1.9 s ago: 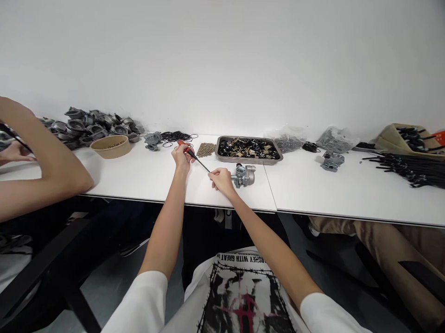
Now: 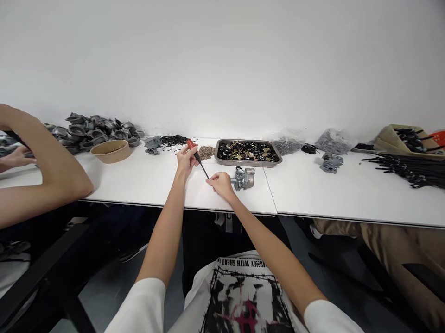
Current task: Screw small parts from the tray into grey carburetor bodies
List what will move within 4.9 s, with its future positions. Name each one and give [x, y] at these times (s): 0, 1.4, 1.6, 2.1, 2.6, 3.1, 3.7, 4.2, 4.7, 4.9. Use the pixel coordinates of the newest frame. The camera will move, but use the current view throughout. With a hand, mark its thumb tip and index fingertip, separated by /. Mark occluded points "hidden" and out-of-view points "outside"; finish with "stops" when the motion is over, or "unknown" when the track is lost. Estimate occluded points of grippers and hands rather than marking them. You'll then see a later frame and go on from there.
red-handled screwdriver: [197, 157] [199, 156] [208, 146] [227, 145] [231, 146] [236, 149] [248, 152] [249, 152] [245, 148] [247, 147]
left hand: [198, 147]/[197, 145] [196, 140]/[197, 141] [205, 131]/[206, 132] [229, 133]/[226, 132] [235, 137]/[231, 134] [243, 141]/[238, 135] [255, 146]/[260, 138] [256, 142]/[258, 133] [252, 136]/[253, 129] [250, 136]/[248, 116]
right hand: [207, 181]/[210, 184] [234, 182]/[239, 167] [235, 182]/[240, 167] [234, 181]/[240, 169] [234, 181]/[241, 168] [235, 181]/[241, 169] [235, 180]/[241, 169] [234, 179]/[240, 169] [259, 126]/[253, 122] [244, 127]/[239, 130]

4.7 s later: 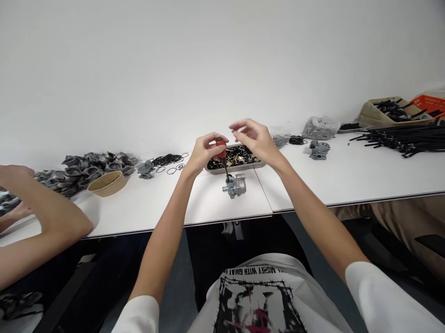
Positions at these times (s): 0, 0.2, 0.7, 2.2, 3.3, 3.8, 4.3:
red-handled screwdriver: [224, 159] [225, 159] [224, 161] [224, 160] [210, 158] [181, 184] [188, 191]
grey carburetor body: [235, 186] [235, 186] [235, 186] [235, 186] [275, 180] [345, 159] [345, 149]
left hand: [227, 147]/[227, 140] [225, 147]/[220, 130] [230, 151]/[225, 136] [232, 152]/[232, 134] [218, 147]/[215, 138] [214, 162]/[211, 155] [208, 180]/[203, 178]
right hand: [230, 137]/[225, 134] [216, 142]/[213, 145] [221, 144]/[217, 145] [223, 144]/[222, 144] [272, 190]/[272, 173] [347, 161]/[342, 155] [315, 153]/[312, 144]

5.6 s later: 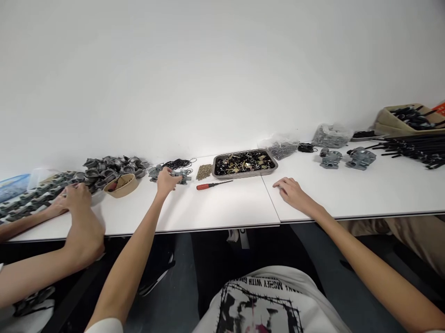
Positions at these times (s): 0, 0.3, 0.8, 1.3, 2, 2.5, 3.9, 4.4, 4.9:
grey carburetor body: [179, 176] [224, 192] [245, 196] stops
small brass shaft with black lever: hidden hidden hidden hidden hidden [223, 165] [226, 194] [223, 196] [234, 197]
left hand: [185, 177]/[177, 172] [223, 192]/[216, 183] [240, 197]/[241, 187] [227, 167]/[227, 165] [223, 171]/[222, 171] [222, 165]/[222, 168] [228, 192]/[227, 192] [224, 196]/[223, 193] [234, 198]/[236, 197]
right hand: [280, 188]/[273, 188] [281, 189]/[274, 188] [281, 189]/[273, 188] [237, 164]/[241, 167] [239, 163]/[239, 161] [224, 165]/[222, 164] [237, 175]/[233, 188] [240, 176]/[236, 188] [241, 177]/[236, 187]

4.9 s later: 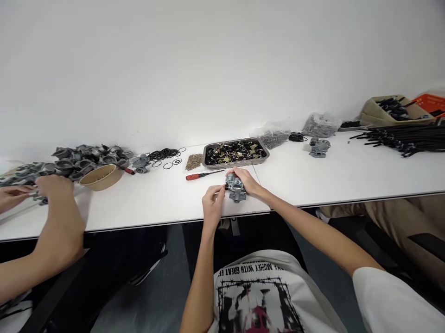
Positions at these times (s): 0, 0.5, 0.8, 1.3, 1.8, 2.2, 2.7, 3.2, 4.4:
red-handled screwdriver: [202, 175] [202, 175] [202, 175] [202, 175] [202, 175] [195, 169] [181, 166] [178, 166] [192, 168]
left hand: [225, 188]/[227, 187] [227, 191]/[228, 187] [226, 192]/[226, 187] [227, 190]/[227, 188] [203, 171]/[200, 167] [193, 170]/[189, 169] [178, 163]/[174, 164] [175, 163]/[171, 164] [189, 164]/[187, 165]
right hand: [233, 166]/[227, 177] [234, 169]/[227, 176] [234, 168]/[227, 176] [235, 169]/[227, 177] [232, 168]/[226, 177] [230, 168]/[224, 178] [228, 170]/[224, 176] [225, 165]/[223, 168] [220, 180]/[216, 175]

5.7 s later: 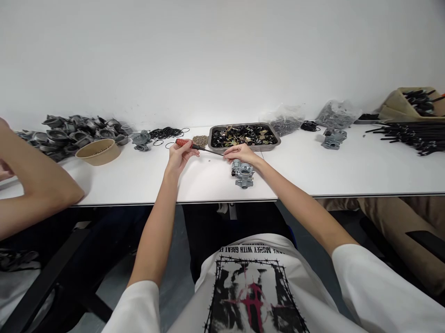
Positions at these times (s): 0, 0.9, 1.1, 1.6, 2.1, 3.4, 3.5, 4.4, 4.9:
red-handled screwdriver: [196, 147] [198, 146] [198, 145] [200, 146] [196, 147] [234, 137] [236, 137] [253, 143] [257, 141]
left hand: [192, 141]/[191, 143] [193, 141]/[192, 142] [193, 142]/[193, 142] [195, 142]/[194, 142] [192, 140]/[191, 143] [239, 126]/[233, 129] [242, 127]/[235, 129] [263, 143]/[265, 131] [268, 137]/[269, 118]
right hand: [224, 158]/[224, 155] [225, 154]/[226, 151] [225, 154]/[226, 151] [226, 156]/[225, 151] [225, 151]/[224, 151] [236, 179]/[236, 167] [236, 178]/[236, 167] [236, 177]/[236, 166] [236, 182]/[232, 170]

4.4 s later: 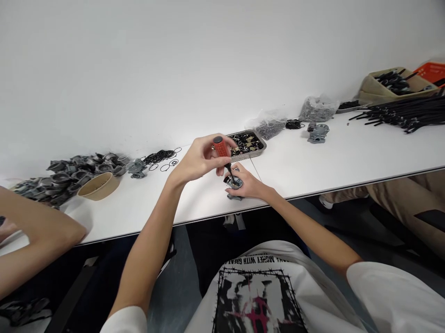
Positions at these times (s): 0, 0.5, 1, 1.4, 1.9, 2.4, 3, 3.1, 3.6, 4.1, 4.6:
left hand: [234, 160]/[234, 148] [235, 154]/[235, 136] [230, 151]/[226, 121] [231, 157]/[224, 139] [231, 161]/[225, 142] [230, 160]/[227, 140] [230, 156]/[229, 136] [234, 157]/[230, 136] [236, 155]/[232, 131] [240, 155]/[235, 136] [238, 154]/[233, 135]
right hand: [226, 191]/[225, 179] [226, 196]/[221, 184] [221, 133]/[212, 129] [207, 145]/[217, 144] [209, 148]/[219, 146] [210, 146]/[221, 145] [215, 142]/[220, 143] [210, 141]/[220, 141] [217, 145]/[224, 142] [219, 141]/[227, 141] [214, 139]/[227, 140]

